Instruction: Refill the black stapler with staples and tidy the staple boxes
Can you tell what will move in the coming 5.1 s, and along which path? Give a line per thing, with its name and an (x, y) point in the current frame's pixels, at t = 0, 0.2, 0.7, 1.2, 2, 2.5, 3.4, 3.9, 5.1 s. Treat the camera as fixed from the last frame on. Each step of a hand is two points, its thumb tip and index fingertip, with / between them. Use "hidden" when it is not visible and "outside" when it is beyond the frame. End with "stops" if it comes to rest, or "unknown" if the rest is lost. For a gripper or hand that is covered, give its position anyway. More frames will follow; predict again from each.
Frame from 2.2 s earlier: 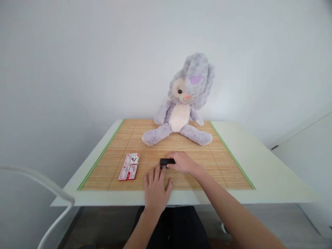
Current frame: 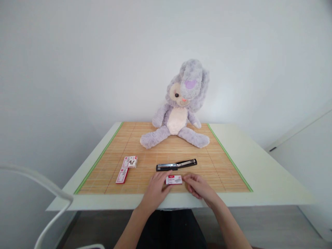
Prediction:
red and white staple box: (174, 180) (173, 179) (173, 179) (171, 179) (167, 180) (163, 180) (169, 179) stops
left hand: (170, 185)/(173, 172) (167, 186)/(168, 176) (162, 184)/(161, 175) (164, 184)/(161, 169) (164, 185)/(163, 177) (164, 185)/(163, 176) (164, 185)/(162, 176) (164, 184)/(162, 176) (165, 186)/(165, 177)
right hand: (183, 176)/(184, 181) (180, 183)/(179, 173) (179, 182)/(178, 172) (175, 169)/(173, 167) (170, 178)/(169, 180) (169, 179)/(166, 180) (179, 179)/(177, 178) (165, 180)/(165, 181) (171, 185)/(167, 180)

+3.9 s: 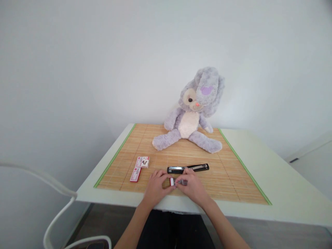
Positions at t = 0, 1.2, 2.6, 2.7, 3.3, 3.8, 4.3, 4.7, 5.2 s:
left hand: (175, 187)/(173, 179) (176, 189)/(176, 179) (172, 177)/(171, 171) (172, 177)/(171, 170) (172, 175)/(172, 173) stops
right hand: (177, 183)/(177, 184) (183, 188)/(178, 183) (179, 170)/(176, 171) (179, 170)/(176, 171) (182, 170)/(182, 174) (181, 170)/(180, 175) (180, 169)/(181, 176) stops

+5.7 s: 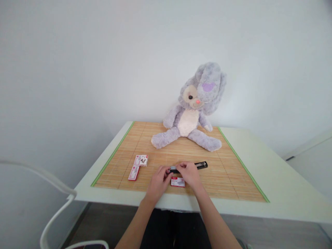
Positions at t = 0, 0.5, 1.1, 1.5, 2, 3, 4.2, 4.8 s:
right hand: (178, 165)/(178, 171) (178, 164)/(177, 169) (178, 165)/(178, 171) (178, 167)/(179, 174) (180, 176)/(178, 173) (180, 169)/(177, 168) (177, 168)/(175, 169) (177, 168)/(177, 172)

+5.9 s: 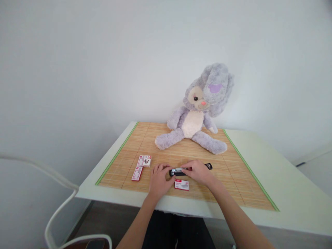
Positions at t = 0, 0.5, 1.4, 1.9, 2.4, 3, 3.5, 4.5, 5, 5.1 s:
black stapler: (190, 169) (190, 170) (189, 169) (189, 169) (190, 170) (185, 170) (181, 170) (186, 170) (192, 169) (192, 169)
left hand: (174, 176)/(175, 169) (177, 173)/(177, 169) (176, 174)/(177, 171) (176, 175)/(176, 172) (175, 175)/(176, 172) (176, 175)/(176, 172) (176, 175)/(176, 171) (174, 174)/(175, 166) (183, 188)/(183, 179) (181, 185)/(182, 176)

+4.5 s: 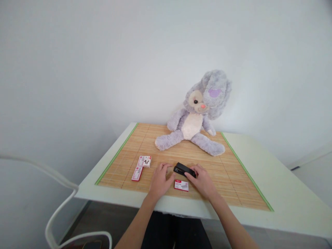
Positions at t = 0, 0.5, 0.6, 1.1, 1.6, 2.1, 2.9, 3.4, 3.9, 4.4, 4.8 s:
black stapler: (185, 170) (191, 169) (191, 169) (189, 172) (186, 174) (186, 174) (188, 172) (193, 172) stops
red and white staple box: (181, 185) (180, 184) (179, 182) (177, 180) (179, 180) (179, 180) (181, 177) (187, 175) (187, 176) (187, 176) hidden
red and white staple box: (141, 161) (141, 161) (141, 161) (141, 161) (141, 161) (141, 161) (141, 161) (141, 161) (140, 161) (166, 166) (186, 175)
left hand: (174, 175)/(174, 167) (182, 188)/(183, 179) (181, 186)/(182, 177) (181, 187)/(182, 173) (181, 189)/(182, 174) (180, 189)/(181, 174) (173, 179)/(177, 167) (166, 174)/(169, 167) (143, 164)/(138, 158) (166, 172)/(162, 162) (188, 183)/(184, 168)
right hand: (187, 173)/(190, 174) (191, 172)/(194, 172) (191, 172)/(193, 172) (189, 186)/(191, 175) (189, 189)/(189, 177) (189, 189)/(188, 177) (181, 180)/(194, 168) (187, 180)/(202, 168) (199, 185)/(208, 173) (202, 177)/(198, 173) (203, 180)/(198, 173)

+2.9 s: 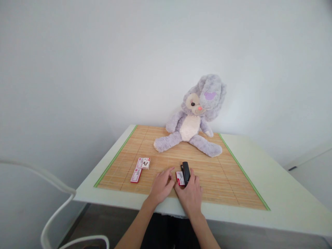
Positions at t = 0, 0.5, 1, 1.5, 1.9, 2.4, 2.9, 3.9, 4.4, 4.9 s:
black stapler: (186, 173) (192, 173) (192, 173) (191, 174) (191, 174) (191, 174) stops
red and white staple box: (140, 163) (140, 163) (139, 163) (165, 168) (185, 176) (185, 176) (185, 181) (185, 182) (185, 182) hidden
red and white staple box: (136, 176) (136, 176) (136, 176) (136, 176) (136, 176) (136, 176) (136, 176) (136, 176) (153, 178) (186, 180)
left hand: (172, 180)/(176, 169) (165, 175)/(168, 169) (142, 166)/(137, 160) (165, 174)/(161, 164) (187, 185)/(182, 169) (189, 189)/(186, 172) (191, 194)/(186, 178) (162, 183)/(160, 163) (155, 183)/(155, 170) (189, 189)/(191, 176)
right hand: (180, 181)/(192, 169) (185, 181)/(200, 169) (197, 186)/(205, 174) (200, 178)/(197, 174) (201, 181)/(196, 174) (198, 187)/(195, 178) (195, 191)/(193, 179) (194, 193)/(195, 175) (194, 193)/(195, 174) (195, 193)/(194, 177)

